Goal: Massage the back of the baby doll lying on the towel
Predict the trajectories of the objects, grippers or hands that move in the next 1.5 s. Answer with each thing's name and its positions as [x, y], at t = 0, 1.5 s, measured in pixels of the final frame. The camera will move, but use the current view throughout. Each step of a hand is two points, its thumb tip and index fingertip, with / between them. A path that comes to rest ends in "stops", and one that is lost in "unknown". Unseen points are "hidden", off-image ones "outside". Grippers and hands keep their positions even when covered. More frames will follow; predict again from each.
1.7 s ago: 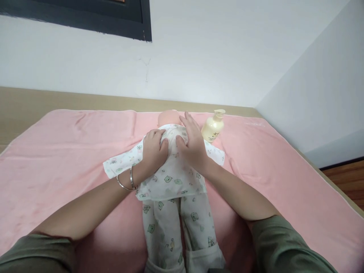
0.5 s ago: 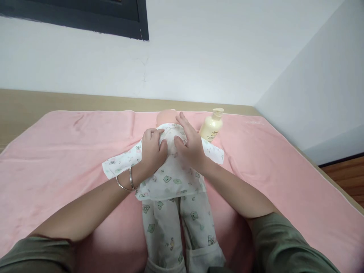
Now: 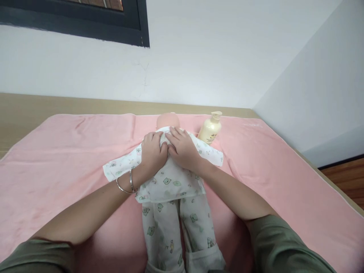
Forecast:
left hand: [163, 143]/[165, 134] [192, 96]/[208, 103]
right hand: [171, 143]/[164, 133] [210, 111]/[206, 117]

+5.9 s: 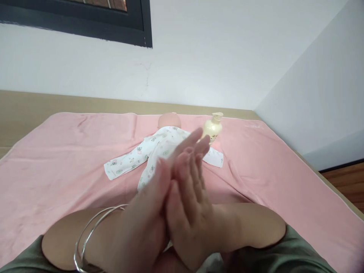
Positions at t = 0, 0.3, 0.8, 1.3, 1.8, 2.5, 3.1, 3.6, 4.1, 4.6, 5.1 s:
baby doll in white patterned pajamas: [165, 154] [165, 154] [171, 175] stops
left hand: [156, 142]/[197, 129] [125, 125]/[156, 111] [161, 137]/[169, 132] [164, 141]/[169, 136] [163, 143]/[166, 133] [162, 140]/[164, 133] [168, 145]/[167, 135] [164, 143]/[168, 138] [164, 139]/[166, 143] [166, 144]/[168, 141] [168, 147]/[172, 138]
right hand: [135, 245]/[133, 191] [153, 253]/[134, 209] [171, 149]/[162, 141] [172, 147]/[172, 134] [171, 143]/[172, 130] [168, 152]/[167, 137] [172, 142]/[172, 129] [173, 143]/[173, 135] [172, 147]/[173, 136] [173, 143]/[173, 135] [174, 138]/[173, 136]

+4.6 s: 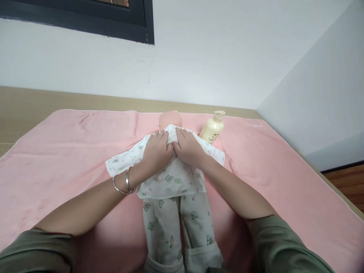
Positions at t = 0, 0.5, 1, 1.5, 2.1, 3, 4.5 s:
left hand: [167, 141]/[169, 139] [170, 144]/[173, 136] [167, 140]/[167, 135] [167, 139]/[166, 131] [167, 141]/[169, 135] [165, 138]/[168, 140] [167, 140]/[169, 137]

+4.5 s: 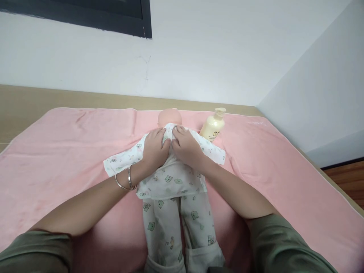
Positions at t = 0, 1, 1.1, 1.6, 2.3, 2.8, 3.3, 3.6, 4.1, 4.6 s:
left hand: [166, 138]/[169, 135] [167, 136]/[168, 132] [168, 137]/[170, 135] [167, 136]/[167, 141] [168, 137]/[166, 140] [169, 141]/[171, 135] [168, 140]/[168, 132] [168, 140]/[168, 130] stops
right hand: [175, 140]/[170, 131] [174, 141]/[174, 131] [175, 139]/[175, 132] [174, 141]/[174, 130] [173, 144]/[172, 131] [176, 135]/[175, 126] [175, 138]/[176, 126] [175, 139]/[176, 125] [175, 140]/[170, 128] [175, 138]/[169, 129]

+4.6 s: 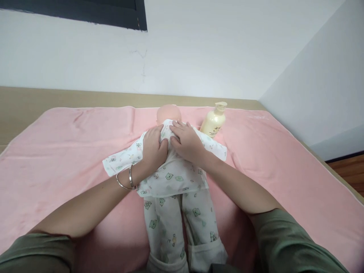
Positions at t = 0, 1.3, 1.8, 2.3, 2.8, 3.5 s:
left hand: [165, 139]/[166, 126] [164, 121]/[167, 117] [208, 78]/[219, 90] unknown
right hand: [175, 135]/[168, 125] [214, 121]/[204, 112] [218, 96]/[223, 79] [209, 105]/[210, 100] [211, 102]/[212, 106] [212, 102]/[210, 96]

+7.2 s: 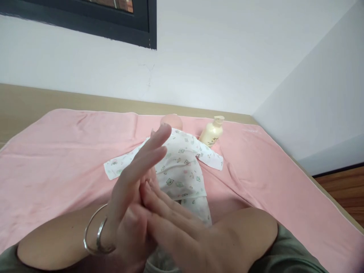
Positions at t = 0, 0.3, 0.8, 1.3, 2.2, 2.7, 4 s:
left hand: [145, 204]/[167, 148] [158, 133]/[164, 124] [165, 141]/[170, 137] [164, 143]/[167, 135] stops
right hand: outside/[145, 213] [181, 161]/[169, 143] [171, 147]/[162, 137] [169, 155]/[168, 140] [174, 141]/[176, 129] [173, 141]/[169, 130] [173, 143]/[174, 131]

